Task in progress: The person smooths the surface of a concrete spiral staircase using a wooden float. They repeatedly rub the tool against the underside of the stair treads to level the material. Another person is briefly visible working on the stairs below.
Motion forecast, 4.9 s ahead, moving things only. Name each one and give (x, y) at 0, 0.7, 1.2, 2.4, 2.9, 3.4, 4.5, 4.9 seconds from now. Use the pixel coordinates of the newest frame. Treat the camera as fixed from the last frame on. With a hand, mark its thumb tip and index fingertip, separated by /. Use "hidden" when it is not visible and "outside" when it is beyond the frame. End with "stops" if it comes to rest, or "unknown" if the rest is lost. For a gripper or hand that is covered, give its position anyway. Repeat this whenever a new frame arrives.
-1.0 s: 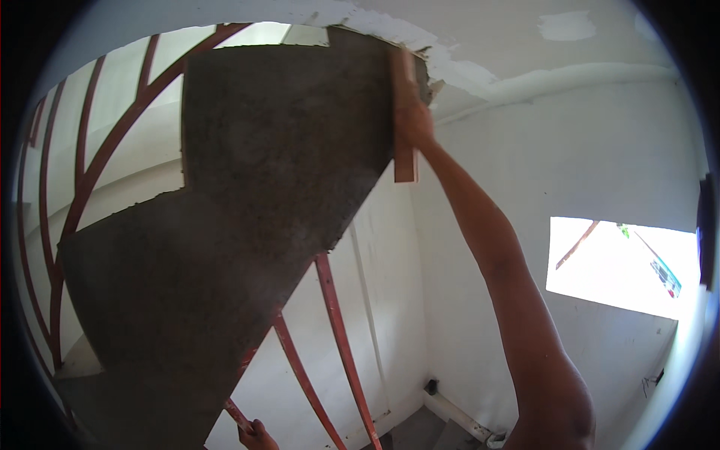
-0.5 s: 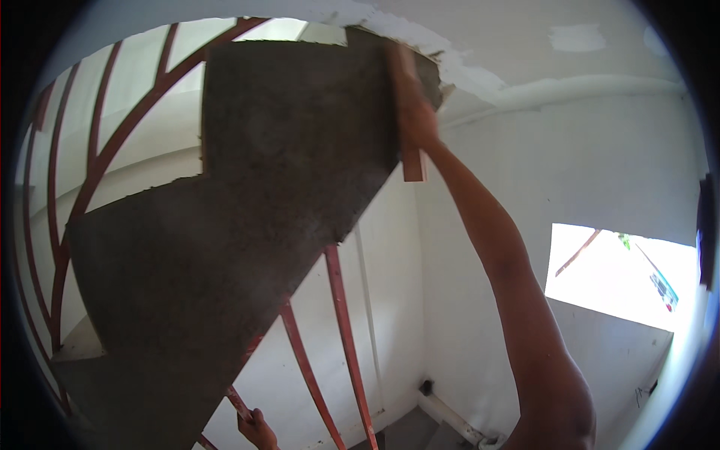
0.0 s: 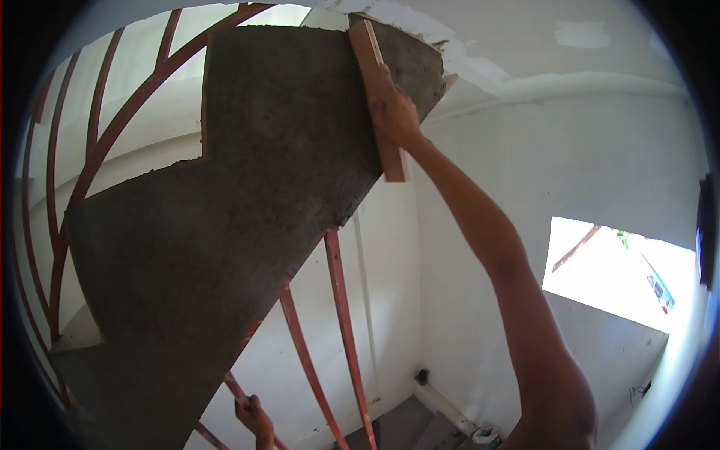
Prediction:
wooden float: (380, 101) (331, 167) outside outside outside outside hidden outside
left hand: (254, 399)/(252, 400) (259, 387)/(257, 394) (250, 384)/(250, 389) (243, 408)/(244, 416) unknown
right hand: (382, 99)/(392, 67) (345, 187)/(350, 138) outside outside outside outside outside outside

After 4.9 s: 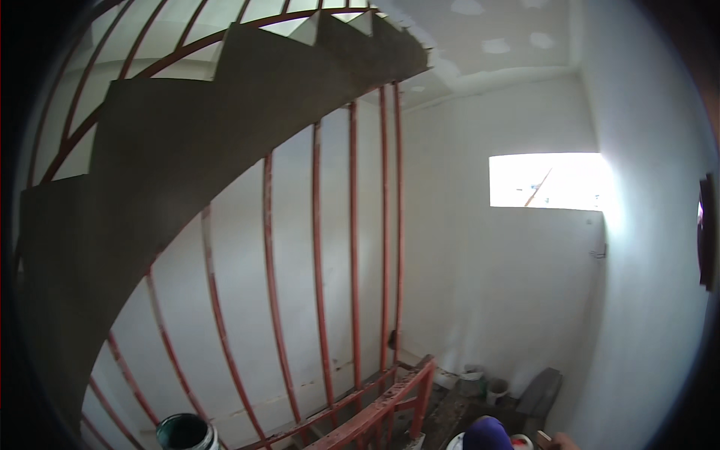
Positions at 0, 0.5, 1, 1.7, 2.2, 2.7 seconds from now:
wooden float: (544, 442) outside outside outside outside outside
left hand: outside/(301, 449) outside unknown
right hand: (472, 408)/(475, 403) outside outside outside outside outside

